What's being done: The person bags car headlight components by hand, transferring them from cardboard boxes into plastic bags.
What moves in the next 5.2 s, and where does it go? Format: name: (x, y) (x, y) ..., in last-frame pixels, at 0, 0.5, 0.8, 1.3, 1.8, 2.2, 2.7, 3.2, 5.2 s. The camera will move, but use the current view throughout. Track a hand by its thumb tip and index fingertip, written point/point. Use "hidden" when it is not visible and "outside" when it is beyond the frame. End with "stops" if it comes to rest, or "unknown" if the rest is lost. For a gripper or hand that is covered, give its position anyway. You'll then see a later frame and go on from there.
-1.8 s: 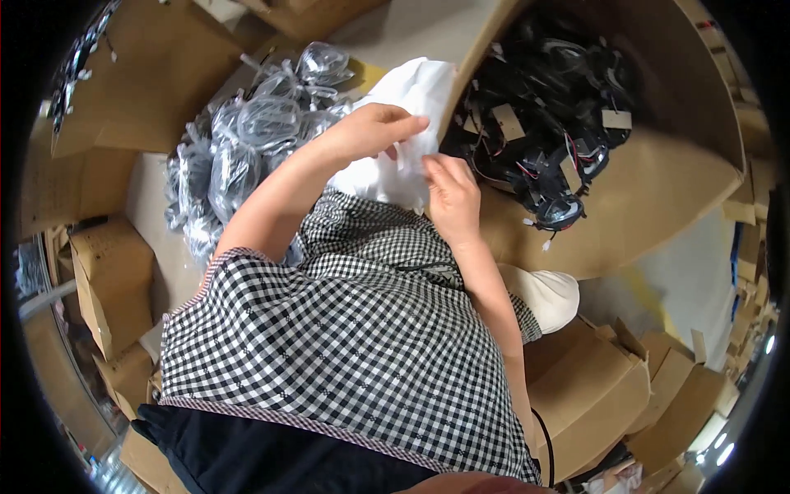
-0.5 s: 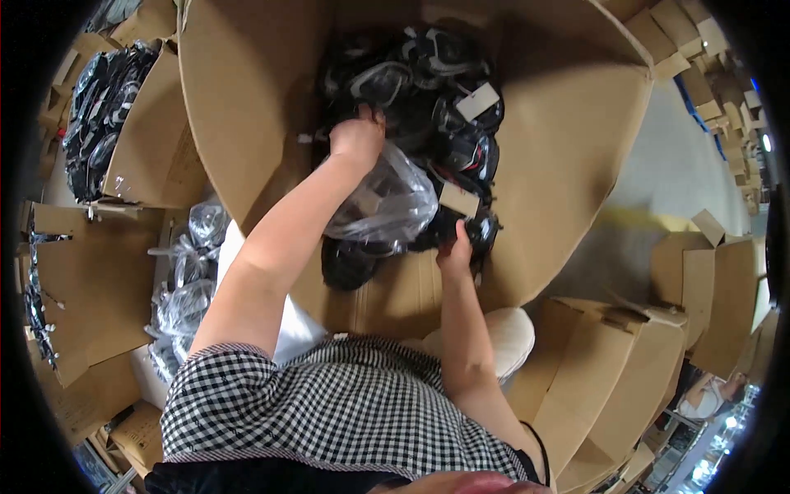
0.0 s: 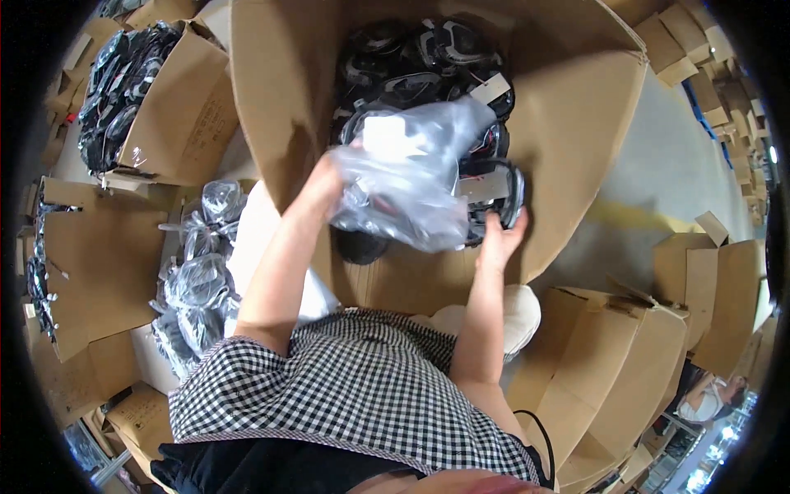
clear plastic bag: (407, 179) (340, 268) (364, 296) (376, 228) (399, 226) (377, 275) (439, 283) (412, 275) (378, 245)
black headlight component: (377, 136) (276, 266) (289, 257) (320, 342) (387, 238) (400, 289) (445, 286) (416, 278) (378, 260)
black headlight component: (494, 198) (405, 242) (465, 257) (392, 334) (403, 234) (395, 288) (438, 287) (411, 278) (382, 263)
left hand: (363, 135)/(374, 151) (365, 230)/(355, 218) (348, 225)/(329, 201) (367, 199)/(362, 185) (313, 243)/(316, 243) (290, 229)/(290, 219) (331, 241)/(356, 253) (317, 288)/(318, 279) (362, 218)/(371, 224)
right hand: (488, 209)/(516, 203) (412, 261)/(445, 231) (502, 262)/(478, 231) (447, 297)/(398, 254) (413, 245)/(430, 234) (409, 266)/(419, 216) (401, 327)/(370, 280) (355, 323)/(325, 287) (390, 244)/(395, 231)

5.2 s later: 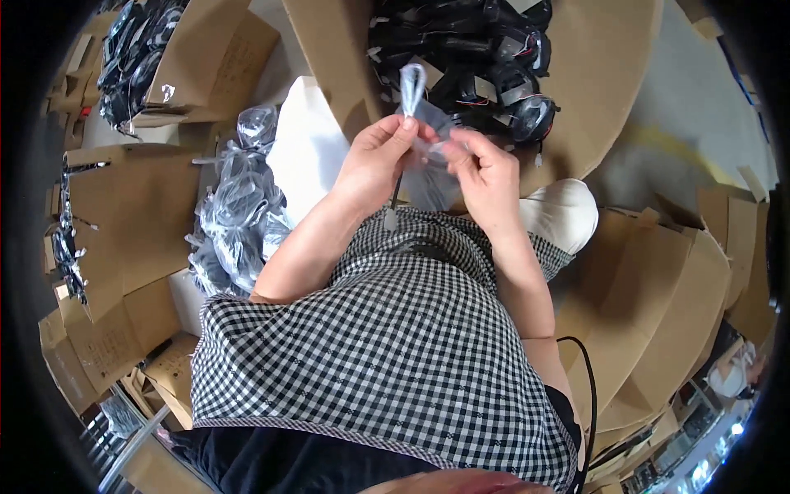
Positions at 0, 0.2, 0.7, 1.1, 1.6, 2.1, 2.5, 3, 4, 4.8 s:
clear plastic bag: (427, 161) (424, 151) (223, 267) (271, 247) (271, 247) hidden hidden hidden hidden hidden
black headlight component: (427, 183) (421, 168) (227, 282) (272, 252) (272, 252) hidden hidden hidden hidden hidden
black headlight component: (434, 183) (438, 168) (231, 267) (279, 239) (279, 239) hidden hidden hidden hidden hidden
clear plastic bag: hidden hidden (317, 171) (336, 160) (327, 168) (331, 146) (392, 161) (407, 140) (417, 83) (316, 170)
black headlight component: hidden hidden hidden hidden hidden hidden hidden hidden (417, 22) (404, 104)
black headlight component: (532, 119) (532, 119) (532, 119) (532, 119) (532, 119) (532, 119) (532, 119) (532, 119) (527, 109) (501, 207)
left hand: (407, 123)/(420, 130) (392, 198)/(384, 214) (202, 269)/(213, 280) (276, 209)/(276, 213) (283, 159)/(280, 161) (346, 150)/(348, 154) (291, 135)/(318, 137) (371, 80)/(384, 70) (391, 43)/(380, 24) (390, 106)/(378, 76)
right hand: (445, 157)/(452, 139) (500, 164)/(504, 171) (346, 170)/(351, 161) (369, 163)/(353, 158) (386, 141)/(378, 133) (355, 181)/(372, 170) (486, 164)/(494, 171) (459, 140)/(455, 123) (519, 117)/(532, 92) (554, 179)/(531, 114)

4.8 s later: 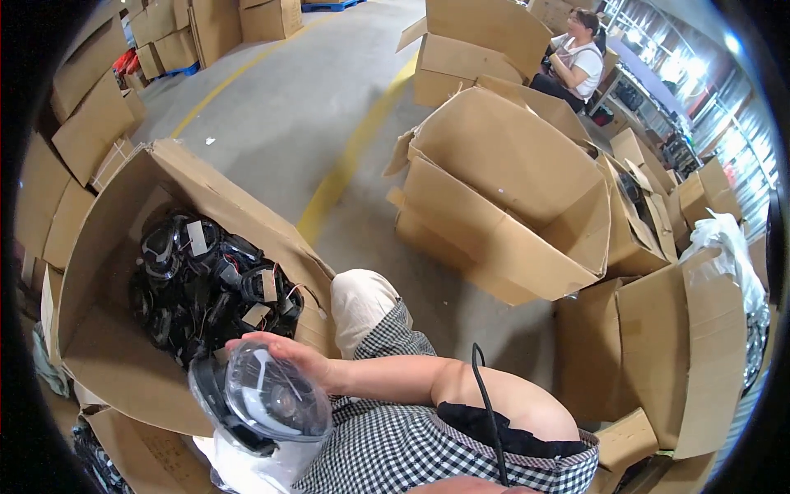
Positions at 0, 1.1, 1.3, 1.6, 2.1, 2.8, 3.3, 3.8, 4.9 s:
clear plastic bag: (253, 463) (230, 379) (255, 373) (260, 358) (293, 397) (240, 407) outside outside outside
black headlight component: (222, 401) (250, 406) (256, 429) (262, 383) (291, 406) (241, 411) outside outside outside
black headlight component: (278, 393) (297, 403) (280, 419) (274, 372) (300, 398) (247, 401) (243, 487) outside outside
left hand: (230, 401)/(211, 394) (209, 388)/(201, 385) (220, 378)/(226, 372) (243, 418)/(226, 408) (258, 444)/(252, 441) (248, 432)/(261, 420) outside outside (239, 457)/(243, 454)
right hand: (274, 350)/(238, 343) (290, 364)/(258, 367) (263, 382)/(251, 390) (271, 345)/(271, 342) (335, 374)/(335, 366) (304, 426)/(281, 427) (255, 383)/(240, 399) (278, 437)/(272, 437) (269, 423)/(261, 428)

